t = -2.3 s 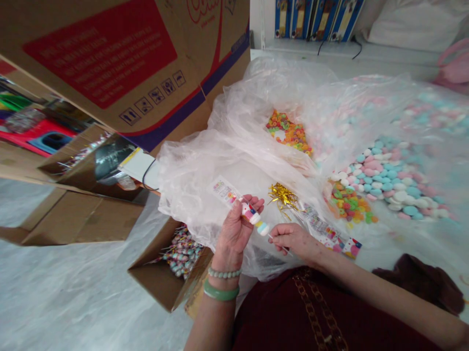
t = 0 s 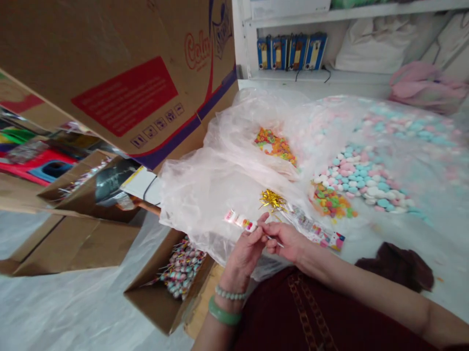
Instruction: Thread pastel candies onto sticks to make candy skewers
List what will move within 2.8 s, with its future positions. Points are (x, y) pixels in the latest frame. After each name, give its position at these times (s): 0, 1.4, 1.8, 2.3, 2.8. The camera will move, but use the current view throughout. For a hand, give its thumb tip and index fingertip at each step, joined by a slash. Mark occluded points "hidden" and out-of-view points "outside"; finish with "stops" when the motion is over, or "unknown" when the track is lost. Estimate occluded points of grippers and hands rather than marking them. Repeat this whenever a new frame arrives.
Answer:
printed clear candy wrapper: (240, 221) (263, 206) (269, 202) (268, 203) (291, 272)
finished candy skewer: (243, 222) (263, 207) (269, 203) (268, 204) (291, 272)
gold twist tie: hidden (290, 202) (265, 219) (268, 219) (268, 260)
left hand: (263, 227)/(268, 219) (265, 221)/(264, 227) (270, 218)/(268, 230) (272, 219)/(271, 228) (271, 262)/(267, 266)
right hand: (259, 227)/(262, 234) (293, 208)/(291, 213) (273, 224)/(271, 231) (271, 222)/(274, 222) (277, 266)/(278, 268)

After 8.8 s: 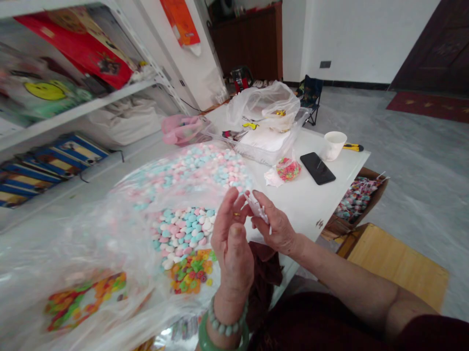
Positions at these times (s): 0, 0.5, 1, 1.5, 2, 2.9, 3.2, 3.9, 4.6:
bundle of white sticks: (256, 208) (258, 217) (252, 239) (243, 271) (228, 314) (217, 330) (221, 305) (243, 267) (248, 252)
single white stick: hidden hidden hidden hidden (219, 338) (201, 341) (210, 347) hidden hidden
left hand: (235, 222)/(235, 194) (252, 219)/(255, 200) (275, 216)/(271, 194) (218, 276)/(227, 266) (200, 323)/(207, 332) (188, 330)/(198, 337) (177, 336)/(186, 335) (231, 309)/(219, 286) (199, 318)/(200, 299)
right hand: (253, 220)/(252, 193) (252, 222)/(251, 210) (256, 222)/(252, 222) (230, 277)/(233, 277) (213, 338)/(216, 320) (201, 349)/(207, 338) (205, 322)/(213, 314) (241, 277)/(239, 273) (242, 271)/(238, 260)

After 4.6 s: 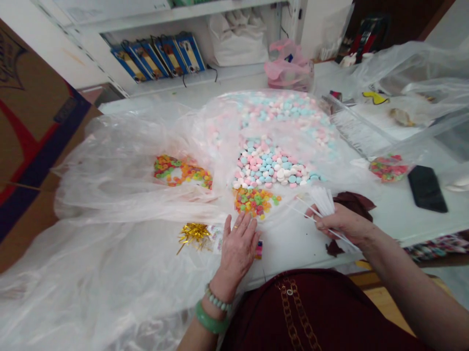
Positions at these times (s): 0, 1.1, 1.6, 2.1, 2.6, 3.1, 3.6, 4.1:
bundle of white sticks: (328, 213) (311, 203) (307, 204) (328, 207) (322, 201) (305, 196) (307, 199) (324, 195)
white pastel candy: hidden hidden hidden hidden (289, 217) (278, 206) (267, 196) (267, 196)
left hand: (257, 232)/(258, 220) (261, 212)/(270, 208) (288, 217)/(288, 216) (289, 217)/(291, 215) (289, 223)/(291, 224) (289, 208)/(287, 209) (282, 210)/(284, 211) (291, 205)/(290, 207)
right hand: (317, 223)/(308, 213) (301, 204)/(298, 193) (304, 210)/(299, 205) (321, 212)/(316, 206) (318, 206)/(315, 204) (310, 203)/(307, 200) (313, 208)/(310, 205) (310, 200)/(315, 199)

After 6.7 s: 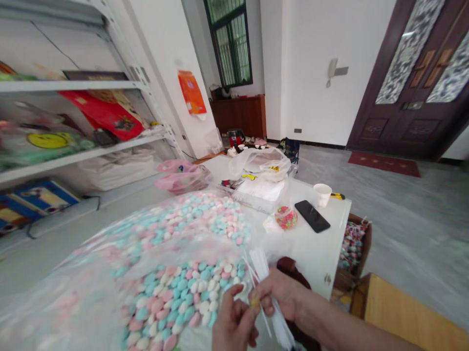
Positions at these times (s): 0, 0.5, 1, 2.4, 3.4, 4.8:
bundle of white sticks: (267, 291) (291, 193) (297, 201) (262, 340) (269, 319) outside
single white stick: hidden hidden hidden outside (248, 337) outside
pink pastel candy: (223, 334) (223, 334) (223, 334) (223, 334) hidden outside
right hand: (254, 303)/(256, 298) (290, 202)/(290, 201) (284, 211)/(291, 209) outside (264, 346)/(265, 337) outside

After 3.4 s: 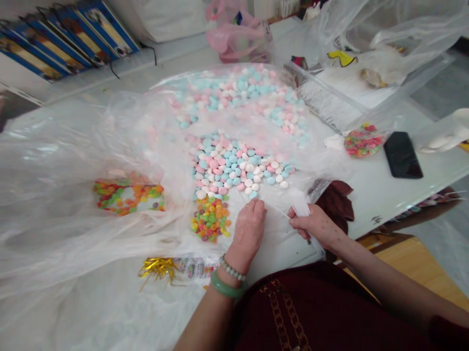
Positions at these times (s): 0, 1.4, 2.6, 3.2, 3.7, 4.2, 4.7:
bundle of white sticks: (300, 210) (270, 229) (264, 221) (266, 219) (267, 224) (260, 228) (268, 223)
single white stick: (278, 211) (251, 228) (255, 227) (257, 227) (254, 233) (253, 236) (260, 233)
white pastel candy: hidden (231, 221) (246, 228) (247, 226) (245, 232) (244, 237) (252, 232)
pink pastel candy: hidden (236, 221) (252, 226) (252, 226) (251, 231) (249, 236) (257, 232)
left hand: (260, 210)/(263, 208) (231, 215)/(235, 209) (227, 241)/(228, 236) (231, 228)/(231, 231) (233, 224)/(233, 229) (244, 227)/(243, 234) (254, 224)/(256, 227)
right hand: (291, 222)/(292, 217) (263, 235)/(261, 237) (263, 231)/(263, 233) (264, 232)/(263, 233) (264, 239)/(264, 238) (259, 239)/(258, 242) (262, 235)/(261, 235)

